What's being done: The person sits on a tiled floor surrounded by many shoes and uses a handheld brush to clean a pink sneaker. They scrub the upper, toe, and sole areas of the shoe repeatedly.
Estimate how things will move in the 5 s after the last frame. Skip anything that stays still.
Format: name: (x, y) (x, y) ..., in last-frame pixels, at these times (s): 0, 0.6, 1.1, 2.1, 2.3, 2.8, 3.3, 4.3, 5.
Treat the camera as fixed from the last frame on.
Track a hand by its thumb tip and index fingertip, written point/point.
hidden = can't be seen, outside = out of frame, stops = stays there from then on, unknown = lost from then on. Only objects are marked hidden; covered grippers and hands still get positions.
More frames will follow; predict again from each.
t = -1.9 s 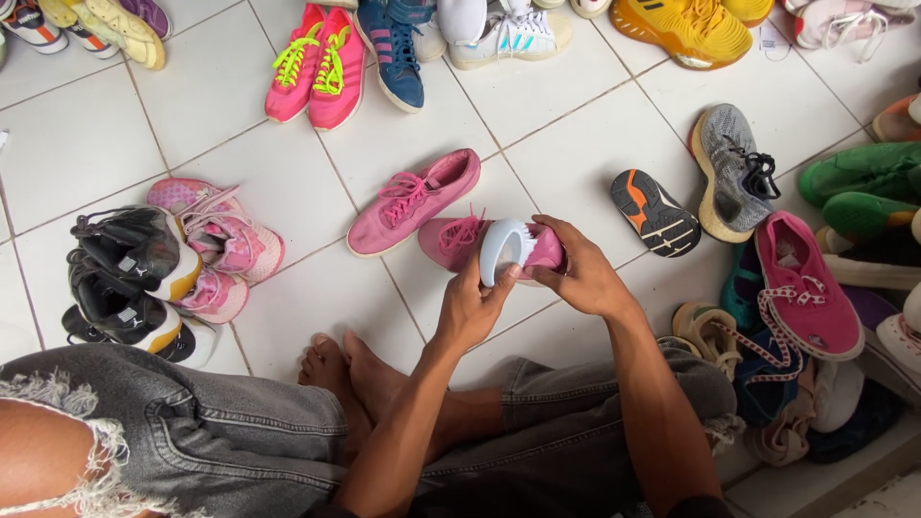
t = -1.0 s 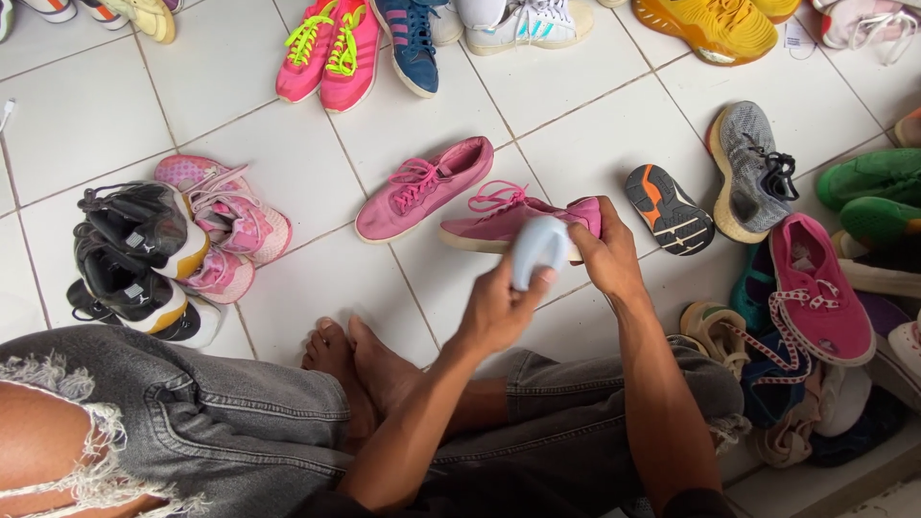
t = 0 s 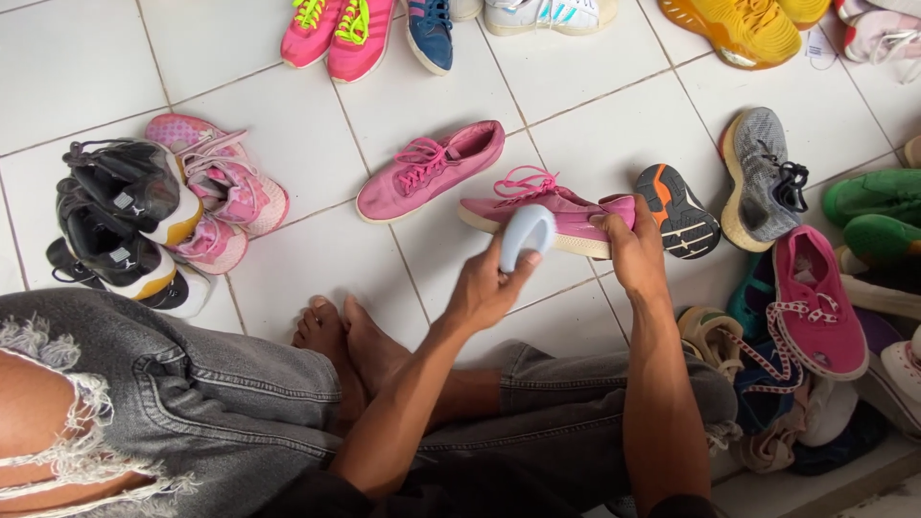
light blue scrub brush: (527, 236) (507, 227) (525, 232) (510, 226) (517, 226) (532, 235) stops
pink lace-up sneaker: (554, 220) (555, 218) (564, 214) (552, 212) (558, 206) (583, 197) (589, 196) (609, 192) (633, 187)
left hand: (537, 256)/(516, 228) (519, 240)/(495, 214) (536, 253)/(508, 217) (522, 242)/(513, 222) (525, 242)/(521, 226) (501, 249)/(486, 193) (542, 262)/(505, 222) (557, 260)/(510, 206) (551, 253)/(507, 201)
right hand: (598, 218)/(608, 209) (596, 217)/(609, 205) (600, 206)/(611, 199) (598, 184)/(530, 208) (606, 176)/(535, 192) (627, 186)/(571, 190) (617, 191)/(565, 187) (607, 194)/(590, 204) (608, 190)/(626, 202)

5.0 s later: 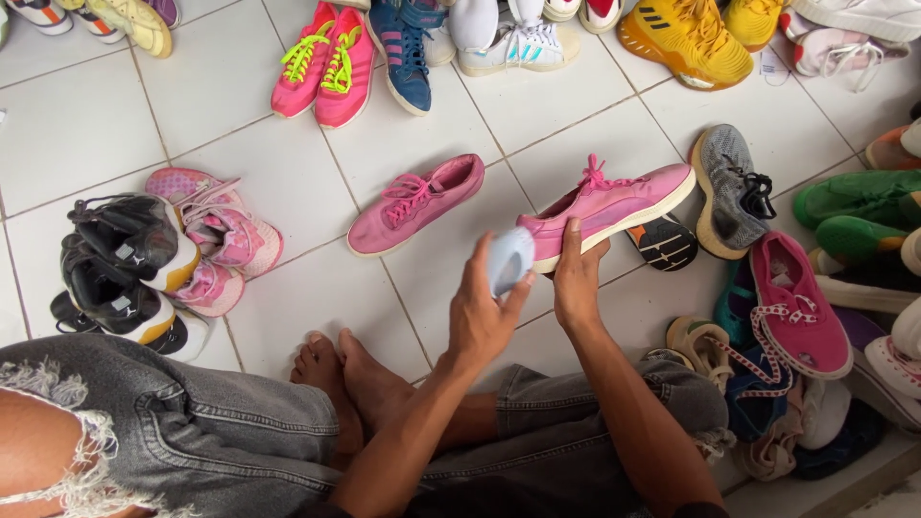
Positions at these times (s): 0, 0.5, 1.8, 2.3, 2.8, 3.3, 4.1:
light blue scrub brush: (509, 259) (501, 256) (477, 250) (489, 254) (454, 245) (454, 253) (470, 253)
pink lace-up sneaker: (604, 210) (622, 200) (614, 249) (588, 247) (550, 240) (516, 241) (520, 236)
left hand: (531, 277)/(487, 231) (528, 276)/(478, 232) (510, 263)/(456, 231) (523, 268)/(472, 230) (485, 256)/(438, 229) (481, 264)/(440, 246) (493, 264)/(456, 237)
right hand: (580, 215)/(600, 224) (561, 231)/(618, 212) (535, 266)/(559, 223) (505, 258)/(528, 222) (492, 270)/(540, 209) (493, 282)/(523, 227) (522, 267)/(536, 223)

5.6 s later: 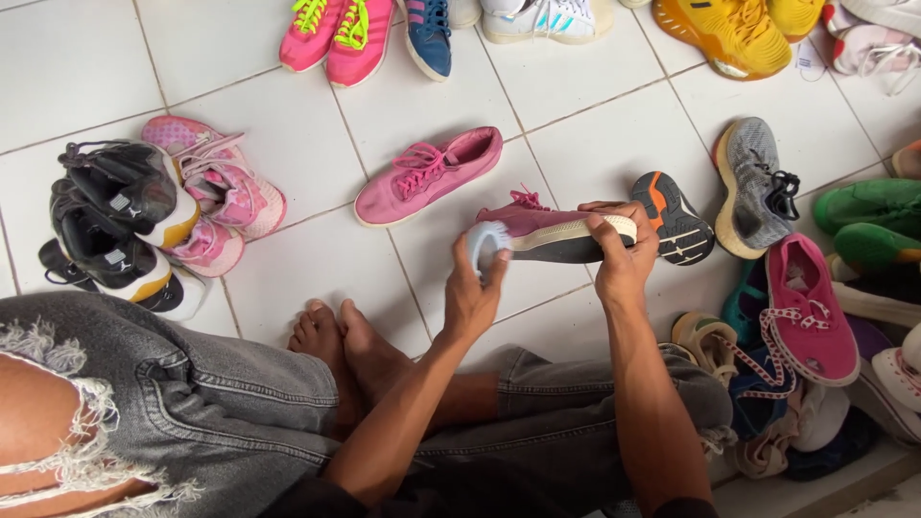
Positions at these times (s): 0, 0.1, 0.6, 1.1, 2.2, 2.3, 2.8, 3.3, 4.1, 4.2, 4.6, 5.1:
light blue scrub brush: (488, 246) (507, 253) (492, 260) (498, 259) (471, 251) (483, 248) (519, 252) (537, 254) (538, 251) (517, 247) (520, 243) (547, 254)
left hand: (503, 253)/(471, 234) (528, 264)/(493, 234) (508, 267)/(476, 243) (517, 269)/(484, 243) (485, 252)/(455, 242) (498, 253)/(469, 237) (538, 258)/(508, 230) (565, 261)/(526, 220) (564, 264)/(524, 218) (538, 254)/(503, 220) (543, 250)/(504, 215) (567, 272)/(540, 225)
right hand: (588, 218)/(599, 223) (589, 217)/(598, 223) (598, 214)/(605, 219) (591, 216)/(600, 219) (592, 220)/(597, 218) (583, 224)/(589, 218) (575, 230)/(583, 225) (561, 237)/(576, 227) (584, 233)/(576, 227) (588, 231)/(580, 227) (586, 233)/(578, 226) (592, 225)/(580, 226)

